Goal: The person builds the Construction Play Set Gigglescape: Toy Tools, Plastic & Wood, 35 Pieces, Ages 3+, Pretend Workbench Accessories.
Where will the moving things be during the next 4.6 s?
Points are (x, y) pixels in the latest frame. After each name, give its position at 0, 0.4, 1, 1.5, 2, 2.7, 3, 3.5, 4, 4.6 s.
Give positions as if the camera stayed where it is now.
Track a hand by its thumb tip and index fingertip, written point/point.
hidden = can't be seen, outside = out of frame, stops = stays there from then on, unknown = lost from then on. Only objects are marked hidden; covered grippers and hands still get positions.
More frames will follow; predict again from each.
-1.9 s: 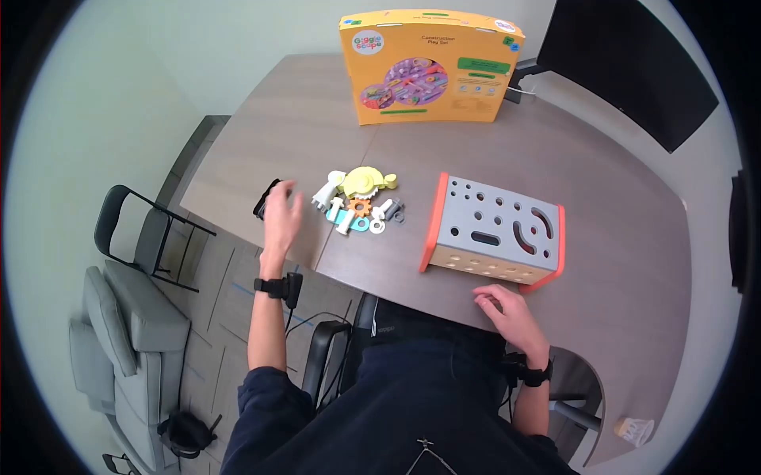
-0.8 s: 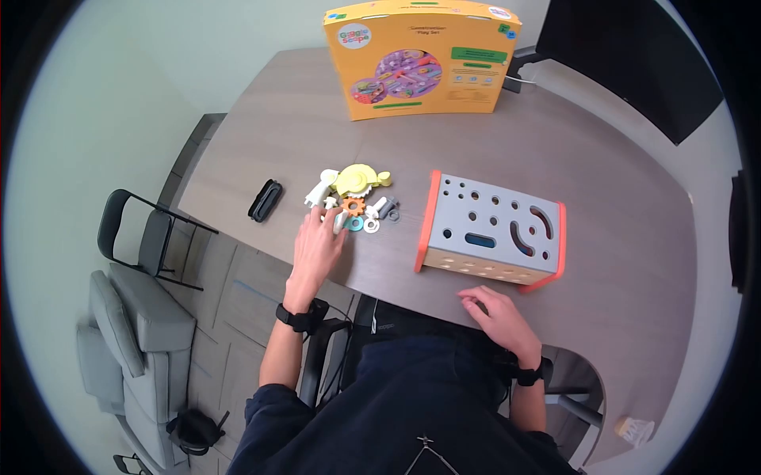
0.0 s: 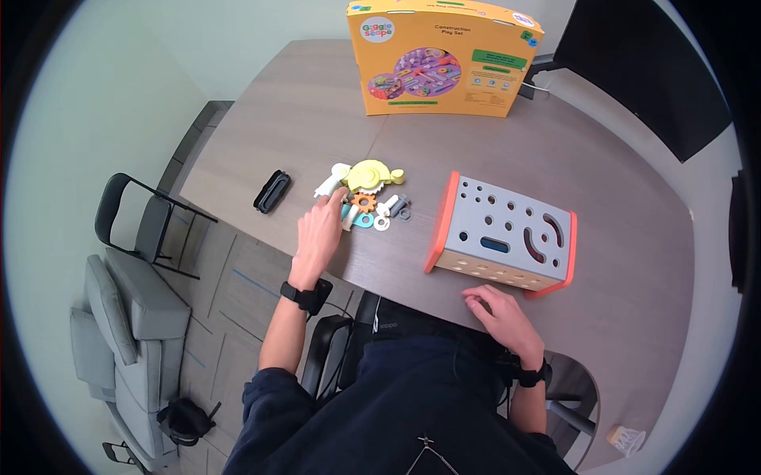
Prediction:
wooden toy toolbox with red ends: (502, 235) (502, 235) (509, 226) (519, 235) (498, 238) stops
white toy bolt: (339, 203) (339, 203) (339, 203) (339, 203) (339, 203) (339, 203) hidden hidden hidden (387, 246)
white toy nut: (382, 223) (382, 223) (382, 223) (382, 223) (382, 223) (382, 223) (382, 223) (382, 223) (391, 255) (408, 319)
left hand: (336, 207)/(340, 190) (369, 222)/(378, 202) (421, 258)/(439, 216) (443, 274)/(437, 210) (435, 221)/(425, 201) (422, 218)/(427, 211) (333, 205)/(343, 191) (329, 205)/(341, 192) (333, 202)/(341, 192) (378, 240)/(376, 232)
right hand: (472, 302)/(468, 294) (563, 304)/(561, 291) (584, 284)/(559, 261) (575, 283)/(568, 258) (569, 256)/(566, 233) (566, 249)/(555, 237) (558, 286)/(559, 269) (367, 262)/(374, 231) (382, 265)/(378, 243) (417, 321)/(412, 308)

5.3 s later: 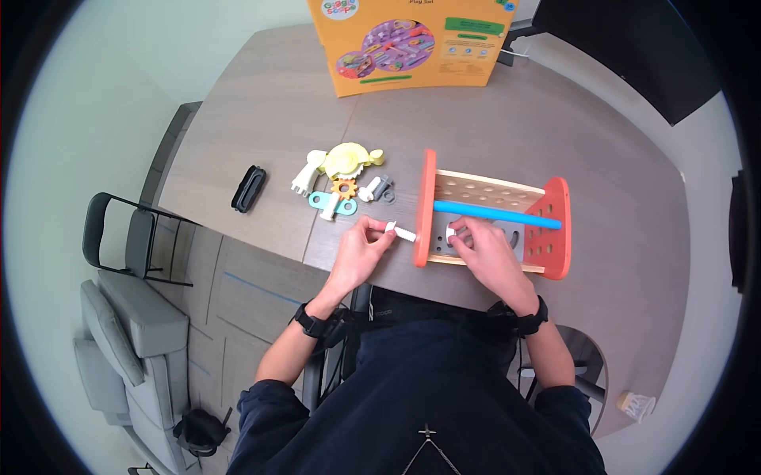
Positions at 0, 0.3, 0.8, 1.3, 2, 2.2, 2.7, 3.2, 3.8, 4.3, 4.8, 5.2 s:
white toy bolt: (401, 232) (406, 237) (409, 239) stops
left hand: (391, 231)/(384, 231) (397, 236)/(391, 237) (399, 239)/(395, 241) (400, 239)/(400, 246) (401, 240)/(403, 237) (401, 241)/(404, 235) (399, 242)/(403, 234) (400, 243)/(401, 236) (400, 249)/(403, 238) stops
right hand: (453, 238)/(455, 230) (450, 244)/(454, 237) (431, 242)/(433, 227) stops

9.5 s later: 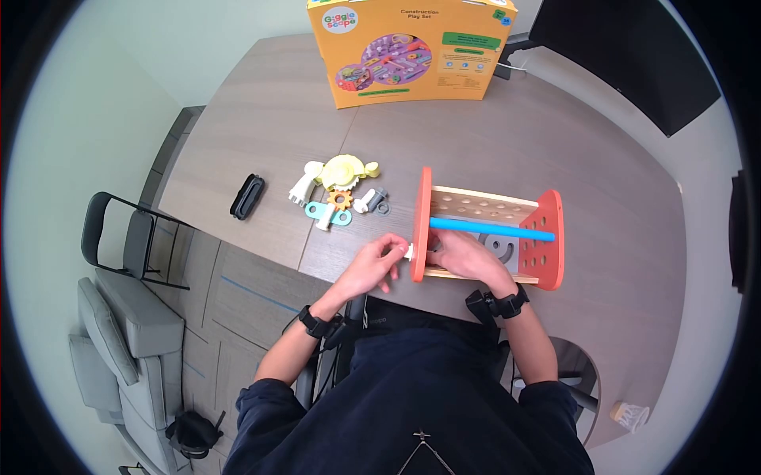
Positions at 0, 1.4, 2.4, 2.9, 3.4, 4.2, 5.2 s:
wooden toy toolbox with red ends: (487, 230) (487, 230) (484, 227) (500, 207) (488, 207) stops
white toy bolt: (409, 252) hidden (418, 172) stops
white toy bolt: (326, 217) (326, 217) (326, 217) (326, 217) (326, 217) hidden (394, 260)
left hand: (406, 253)/(406, 247) (404, 262)/(407, 253) (403, 203)/(414, 202) (436, 197)/(422, 162) (430, 220)/(414, 179) (354, 219)/(360, 196) (372, 248)/(360, 227)
right hand: (421, 255)/(422, 240) (423, 255)/(421, 242) (575, 217)/(540, 229) (578, 222)/(557, 202) (556, 232)/(546, 219) (511, 278)/(514, 271) (388, 279)/(386, 261)

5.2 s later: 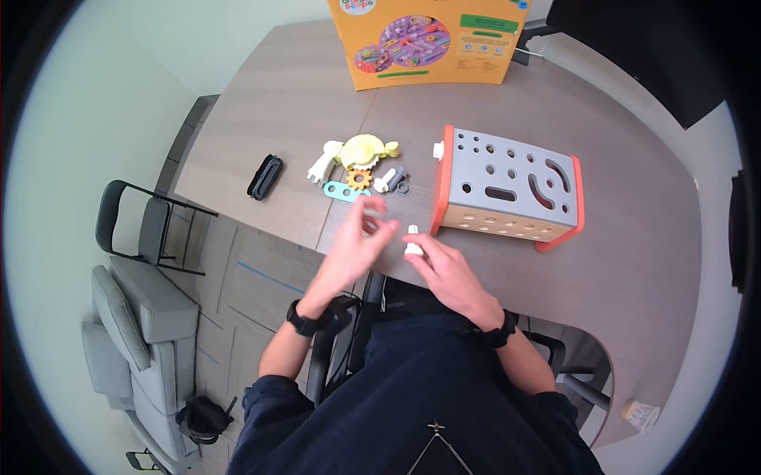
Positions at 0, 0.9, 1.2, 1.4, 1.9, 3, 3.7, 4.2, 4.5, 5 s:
white toy bolt: (414, 241) (428, 245) (441, 246) (462, 252) (485, 245) (485, 230) (485, 231) (490, 238) (509, 210) (509, 210)
orange toy gear: (359, 179) (373, 205) (436, 238) (466, 245) (494, 253) (501, 225) (502, 227) (508, 232) (516, 223) (516, 223)
left hand: (392, 227)/(380, 204) (373, 221)/(354, 182) (421, 261)/(427, 232) (443, 271)/(455, 247) (476, 273)/(501, 218) (487, 234)/(488, 201) (489, 238)/(492, 200) (492, 243)/(497, 205) (493, 245)/(503, 203) (439, 183)/(443, 153)
right hand: (408, 258)/(406, 239) (439, 249)/(430, 239) (447, 253)/(444, 239) (457, 258)/(466, 233) (489, 259)/(493, 242) (494, 235)/(490, 218) (500, 239)/(498, 218) (510, 249)/(509, 230) (533, 252)/(542, 221) (533, 237)/(539, 215)

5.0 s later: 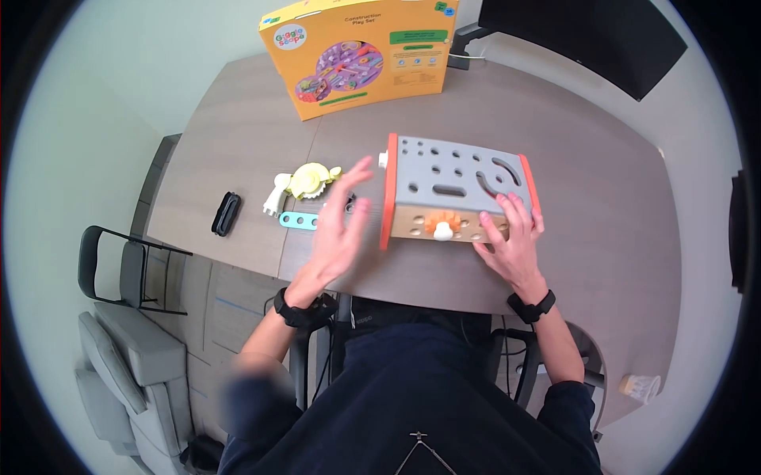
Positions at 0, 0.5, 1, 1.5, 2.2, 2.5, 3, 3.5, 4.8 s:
wooden toy toolbox with red ends: (458, 194) (438, 206) (429, 224) stops
gray toy bolt: (345, 201) (345, 201) (345, 201) (371, 210) (430, 229) (445, 236) (484, 232) (498, 241) (473, 252)
gray toy nut: (351, 209) (351, 209) (351, 209) (351, 209) (356, 209) (357, 209) (360, 210) (373, 196) (453, 248)
left hand: (369, 201)/(371, 172) (401, 241)/(395, 201) (397, 257)/(391, 220) (339, 200)/(344, 185) (398, 232)/(429, 215) (407, 247)/(441, 233) (356, 216)/(358, 204) (370, 208)/(370, 192) (452, 255)/(444, 243)
right hand: (481, 237)/(479, 215) (482, 234)/(471, 219) (467, 247)/(451, 257) (467, 248)/(457, 253) (470, 231)/(458, 226) (444, 243)/(438, 238) (498, 239)/(493, 225) (509, 251)/(507, 241) (480, 260)/(479, 247)

